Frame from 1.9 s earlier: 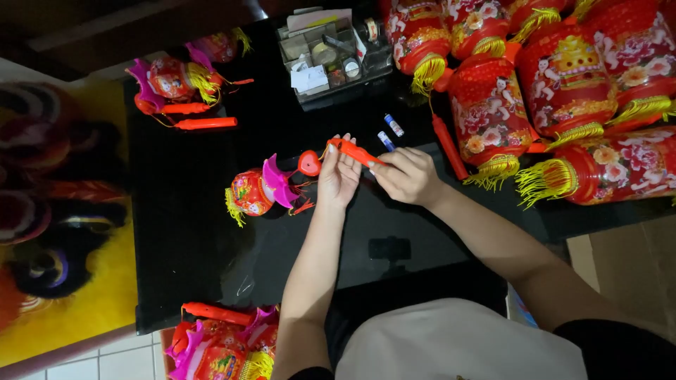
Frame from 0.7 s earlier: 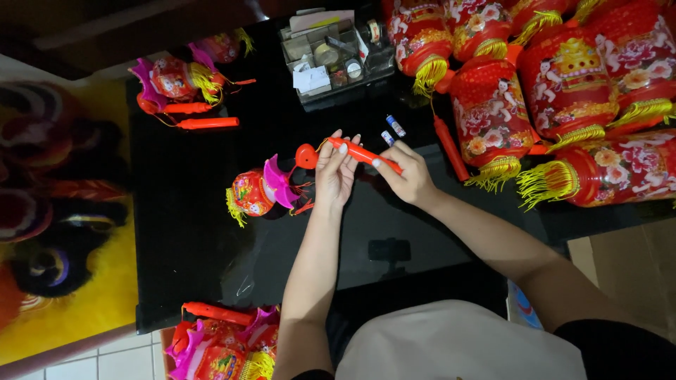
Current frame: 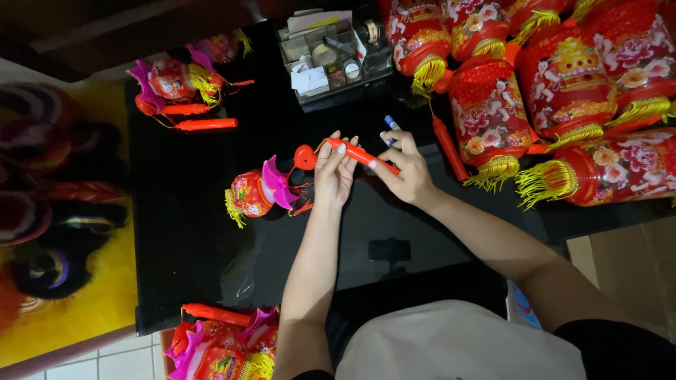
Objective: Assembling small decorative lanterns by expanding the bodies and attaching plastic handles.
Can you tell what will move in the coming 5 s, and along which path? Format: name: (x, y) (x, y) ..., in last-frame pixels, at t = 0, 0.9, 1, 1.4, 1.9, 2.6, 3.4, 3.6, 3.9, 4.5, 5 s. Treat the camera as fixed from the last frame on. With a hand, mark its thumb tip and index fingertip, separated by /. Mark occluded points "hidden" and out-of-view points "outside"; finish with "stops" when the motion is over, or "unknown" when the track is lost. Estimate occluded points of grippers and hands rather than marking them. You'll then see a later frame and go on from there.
small red lantern with pink top: (256, 193) (256, 193) (256, 193) (256, 193) (256, 193) (256, 193) (265, 185) (256, 194) (293, 215) (373, 202) (324, 192)
red plastic lantern handle: (362, 156) (361, 156) (359, 155) (363, 157) (364, 157) (360, 157) (364, 171) (361, 175) (373, 163) (382, 149) (386, 165)
left hand: (344, 148)/(338, 134) (346, 147)/(340, 134) (346, 147)/(340, 134) (346, 148)/(340, 134) (347, 148)/(341, 134) (349, 149)/(344, 135) (290, 185)/(269, 150) (264, 194)/(233, 151) (297, 194)/(285, 168) (384, 219)/(352, 164) (311, 200)/(298, 172)
right hand: (373, 161)/(381, 162) (369, 167)/(381, 166) (372, 165)/(379, 169) (367, 170)/(376, 163) (369, 172)/(377, 159) (371, 168)/(369, 167) (377, 179)/(378, 177) (373, 183)/(375, 183) (380, 169)/(380, 170) (385, 156)/(381, 158) (387, 173)/(380, 165)

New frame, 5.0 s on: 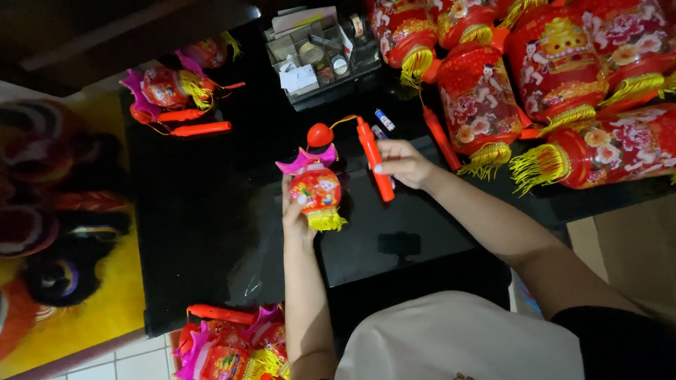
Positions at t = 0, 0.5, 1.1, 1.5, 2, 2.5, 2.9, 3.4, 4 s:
small red lantern with pink top: (315, 189) (333, 195) (336, 191) (336, 188) (331, 181) (333, 180) (331, 186) (337, 197) (330, 180)
red plastic lantern handle: (374, 158) (367, 167) (365, 170) (364, 164) (375, 176) (371, 181) (369, 182) (374, 189) (362, 159)
left hand: (303, 197)/(289, 170) (322, 207)/(317, 169) (326, 200)/(318, 169) (358, 209)/(327, 166) (352, 205)/(313, 183) (357, 205)/(329, 171) (353, 198)/(320, 177) (348, 208)/(310, 188) (343, 201)/(323, 176)
right hand: (375, 167)/(368, 159) (368, 177)/(360, 170) (364, 179)/(357, 173) (362, 178)/(365, 173) (359, 182)/(358, 168) (360, 180)/(354, 167) (360, 185)/(356, 174) (369, 203)/(364, 192) (364, 170)/(359, 165)

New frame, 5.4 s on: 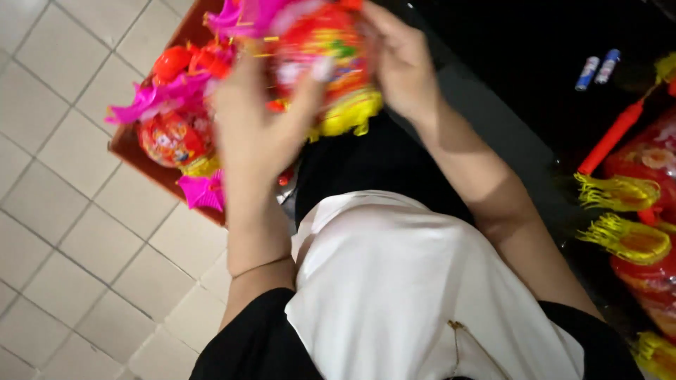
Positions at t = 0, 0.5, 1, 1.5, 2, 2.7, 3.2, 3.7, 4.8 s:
small red lantern with pink top: (320, 58) (169, 121) (196, 140) stops
red plastic lantern handle: hidden (193, 56) (207, 76) (223, 103) stops
small red lantern with pink top: hidden hidden hidden hidden hidden hidden hidden outside (653, 30)
red plastic lantern handle: hidden hidden hidden hidden hidden outside outside outside (639, 105)
left hand: (326, 65)/(293, 53) (154, 95)/(128, 131) (187, 98)/(117, 104) (188, 104)/(125, 108) outside outside outside outside outside
right hand: (358, 39)/(349, 1) (217, 105)/(197, 65) (243, 113)/(220, 83) (276, 85)/(266, 61) outside outside outside (516, 53)/(602, 23) (621, 110)/(629, 75)

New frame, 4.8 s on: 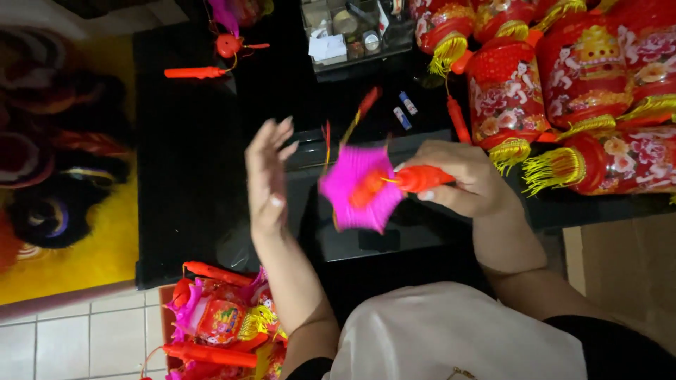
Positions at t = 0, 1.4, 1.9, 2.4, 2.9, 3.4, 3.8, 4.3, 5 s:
small red lantern with pink top: (361, 188) (336, 139) (331, 135) (341, 137) (349, 140) (356, 140) (384, 146) (385, 156) (318, 162)
red plastic lantern handle: (425, 178) (397, 125) (396, 130) (395, 130) (398, 141) (396, 143) (419, 132) (417, 131) (393, 141)
left hand: (278, 204)/(268, 122) (325, 151)/(338, 125) (320, 142)/(334, 121) (331, 143)/(345, 124) (339, 152)/(349, 125) (357, 168)/(365, 129) (383, 170)/(373, 117) (383, 174)/(396, 185) (332, 161)/(304, 166)
right hand: (416, 192)/(403, 170) (401, 120)/(387, 127) (397, 124)/(386, 132) (395, 126)/(386, 137) (390, 128)/(382, 130) (395, 134)/(387, 129) (408, 135)/(404, 128) (432, 147)/(418, 146) (387, 130)/(377, 139)

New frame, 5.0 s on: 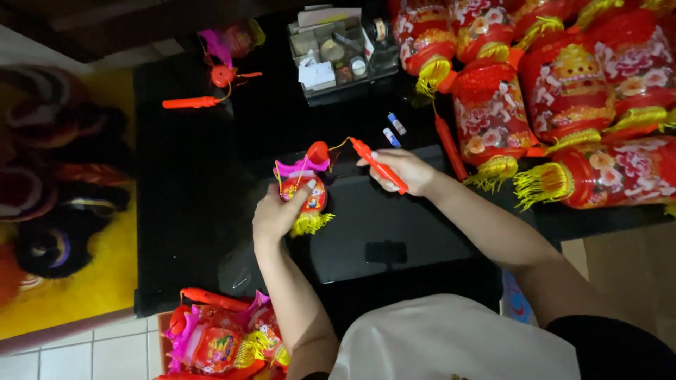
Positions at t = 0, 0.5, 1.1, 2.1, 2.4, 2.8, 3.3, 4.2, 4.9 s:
small red lantern with pink top: (303, 192) (281, 178) stops
red plastic lantern handle: (379, 166) (386, 157) (368, 148) (364, 142) (366, 142) (366, 140) (363, 146) (352, 145) (354, 151)
left hand: (318, 189)/(293, 194) (381, 147)/(379, 152) (350, 140)/(355, 131) (337, 134)/(344, 129) (341, 134)/(347, 131) (340, 133)/(345, 131) (336, 129)/(343, 135) (346, 138)/(337, 139) (355, 139)/(343, 142)
right hand: (372, 156)/(363, 164) (383, 149)/(380, 158) (371, 159)/(366, 143) (378, 153)/(381, 141) (380, 145)/(376, 139) (385, 142)/(380, 140) (374, 156)/(374, 139) (372, 134)/(383, 101) (370, 126)/(379, 130)

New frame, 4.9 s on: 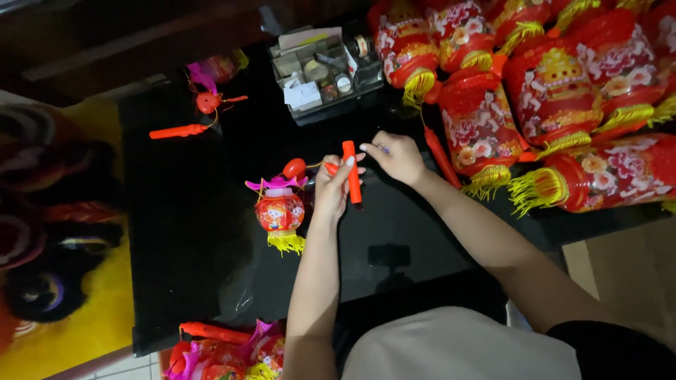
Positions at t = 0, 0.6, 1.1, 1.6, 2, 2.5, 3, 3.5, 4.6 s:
red plastic lantern handle: (352, 172) (368, 183) (367, 185) (366, 183) (370, 187) (370, 187) (369, 182) (354, 165) (361, 168)
left hand: (351, 160)/(340, 163) (377, 177)/(357, 172) (377, 178)/(357, 171) (373, 174)/(355, 170) (379, 181)/(359, 174) (379, 182)/(359, 174) (377, 174)/(356, 170) (355, 162)/(333, 169) (347, 159)/(346, 148)
right hand: (366, 145)/(375, 148) (379, 137)/(378, 127) (374, 145)/(377, 137) (387, 154)/(374, 132) (378, 132)/(375, 130) (378, 135)/(373, 129) (365, 153)/(356, 149) (355, 177)/(349, 150) (368, 177)/(357, 164)

